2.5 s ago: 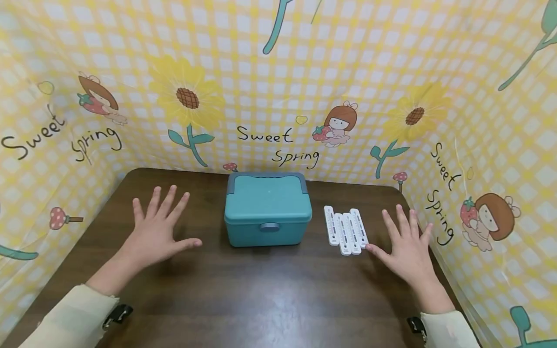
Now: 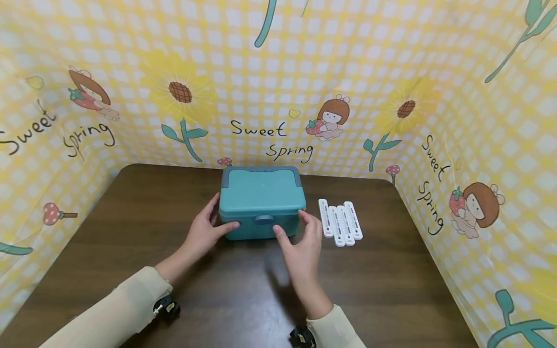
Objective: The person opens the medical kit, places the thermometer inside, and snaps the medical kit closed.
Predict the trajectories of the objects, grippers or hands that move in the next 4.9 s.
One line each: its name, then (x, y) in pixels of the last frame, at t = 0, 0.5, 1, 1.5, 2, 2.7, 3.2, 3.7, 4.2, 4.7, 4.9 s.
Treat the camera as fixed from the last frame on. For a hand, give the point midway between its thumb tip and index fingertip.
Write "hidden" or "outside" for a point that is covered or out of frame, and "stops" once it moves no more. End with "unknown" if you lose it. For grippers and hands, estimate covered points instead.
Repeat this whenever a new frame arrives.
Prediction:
right hand: (278, 217) (262, 221) (256, 220) (254, 218) (254, 218) (254, 218) (255, 225) (256, 227) (268, 231) (296, 224) (297, 218)

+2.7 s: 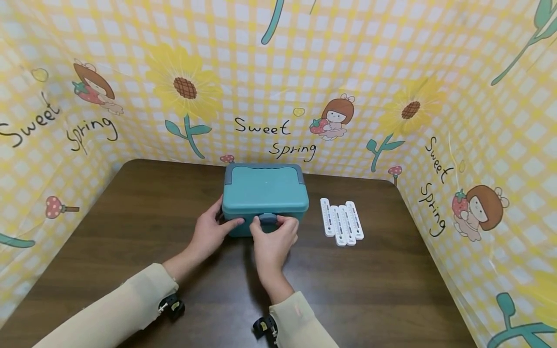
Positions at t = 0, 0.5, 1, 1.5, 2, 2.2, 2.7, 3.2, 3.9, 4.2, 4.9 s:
left hand: (227, 202) (227, 202) (226, 203) (227, 204) (224, 203) (224, 202) (223, 201) (224, 203) (224, 202) (224, 198) (224, 179)
right hand: (257, 216) (258, 223) (259, 225) (270, 229) (298, 223) (299, 217) (295, 209) (296, 211) (301, 210) (301, 206) (305, 189)

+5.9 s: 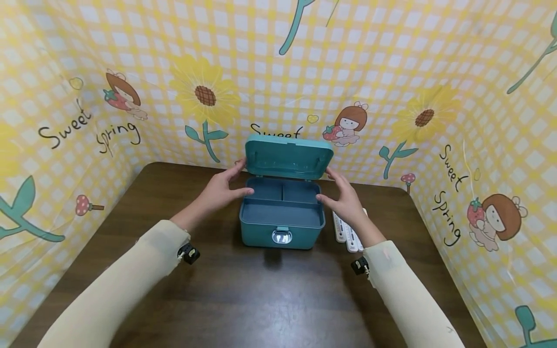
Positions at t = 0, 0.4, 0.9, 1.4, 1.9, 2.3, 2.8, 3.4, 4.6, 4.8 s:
right hand: (310, 181) (309, 183) (310, 184) (310, 189) (310, 191) (311, 193) stops

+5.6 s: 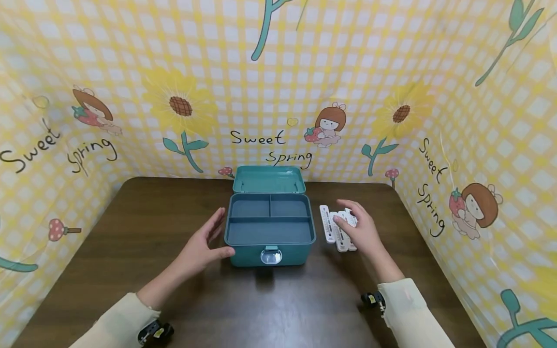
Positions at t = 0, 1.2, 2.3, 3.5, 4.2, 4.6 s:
white cased thermometer: (354, 222) (354, 222) (354, 222) (357, 224) (356, 214) (353, 209)
right hand: (326, 209) (356, 225) (352, 235) (348, 238) (359, 227) (360, 221)

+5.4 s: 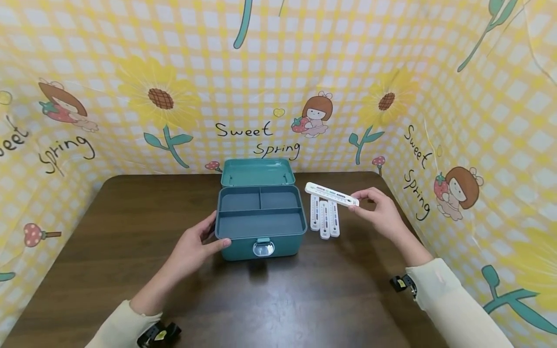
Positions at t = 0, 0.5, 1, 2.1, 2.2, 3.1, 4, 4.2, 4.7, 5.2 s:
white cased thermometer: (332, 194) (319, 199) (307, 205) (288, 213) (285, 213) (276, 223) (261, 227) (257, 229) (249, 230) (248, 231)
right hand: (340, 203) (330, 204) (317, 206) (297, 212) (295, 214) (288, 216) (275, 224) (272, 226) (264, 229) (264, 229)

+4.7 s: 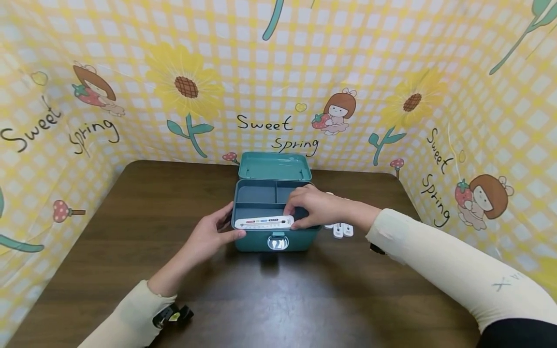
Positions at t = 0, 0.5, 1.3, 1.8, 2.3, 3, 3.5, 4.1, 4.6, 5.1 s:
white cased thermometer: (347, 229) (347, 229) (347, 229) (347, 229) (347, 229) (347, 229) (347, 229) (357, 217) (358, 215) (361, 213)
right hand: (280, 222) (279, 223) (282, 222) (299, 204) (319, 197) (345, 209) (344, 220) (338, 227) (337, 229) (350, 228)

